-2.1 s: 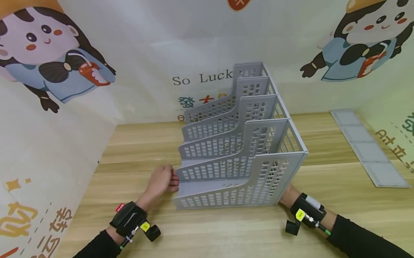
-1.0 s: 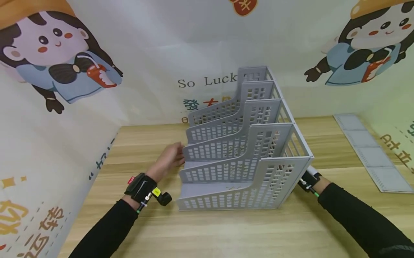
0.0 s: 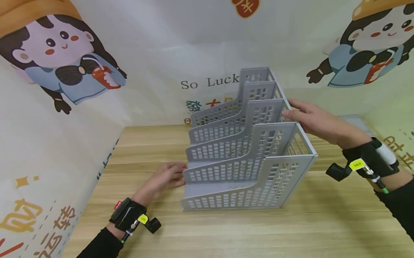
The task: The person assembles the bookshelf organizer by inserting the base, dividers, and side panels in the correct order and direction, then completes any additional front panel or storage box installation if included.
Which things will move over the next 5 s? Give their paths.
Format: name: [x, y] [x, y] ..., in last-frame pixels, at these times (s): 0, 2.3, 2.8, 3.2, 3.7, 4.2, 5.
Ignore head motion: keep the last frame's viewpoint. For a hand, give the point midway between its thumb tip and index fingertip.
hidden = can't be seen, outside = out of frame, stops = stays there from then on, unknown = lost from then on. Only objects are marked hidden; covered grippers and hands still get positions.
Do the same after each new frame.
gray perforated file organizer: [250, 148] [216, 142] stops
long gray plastic front panel: [356, 125] hidden [363, 151] [347, 151] [309, 152] [292, 144] [288, 143]
left hand: [180, 163] [175, 97] [175, 95] [178, 89] [181, 82] stops

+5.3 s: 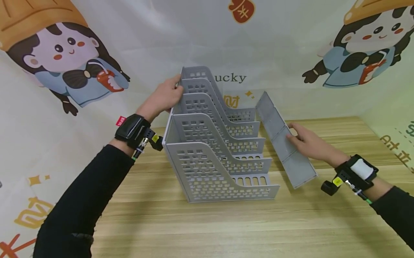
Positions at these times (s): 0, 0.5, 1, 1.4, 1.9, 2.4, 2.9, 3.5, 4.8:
long gray plastic front panel: [283, 140] [281, 136] [278, 135] [276, 135] [276, 135] [276, 136] [273, 137] stops
right hand: [274, 131] [269, 125] [265, 123] [263, 122] [262, 123] [263, 124] [261, 127] [260, 126] [258, 121]

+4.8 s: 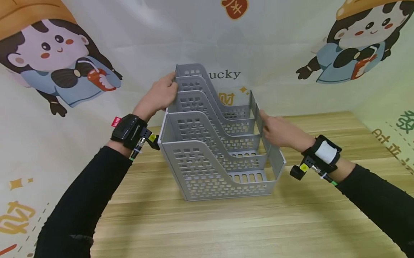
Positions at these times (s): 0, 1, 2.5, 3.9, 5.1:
gray perforated file organizer: [208, 140] [209, 139] [209, 140] [208, 140] [224, 144]
long gray plastic front panel: [266, 134] [264, 134] [261, 140] [261, 141] [263, 184]
left hand: [174, 79] [174, 79] [174, 80] [174, 89] [162, 104]
right hand: [253, 118] [252, 118] [250, 129] [252, 133] [276, 136]

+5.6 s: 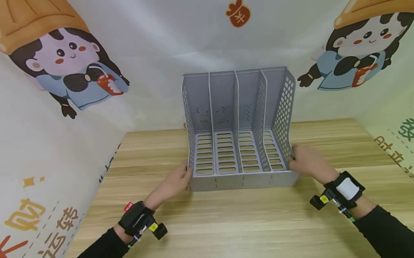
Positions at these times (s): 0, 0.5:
gray perforated file organizer: [239, 130] [240, 121]
long gray plastic front panel: [245, 181] [245, 168]
right hand: [281, 156] [276, 143]

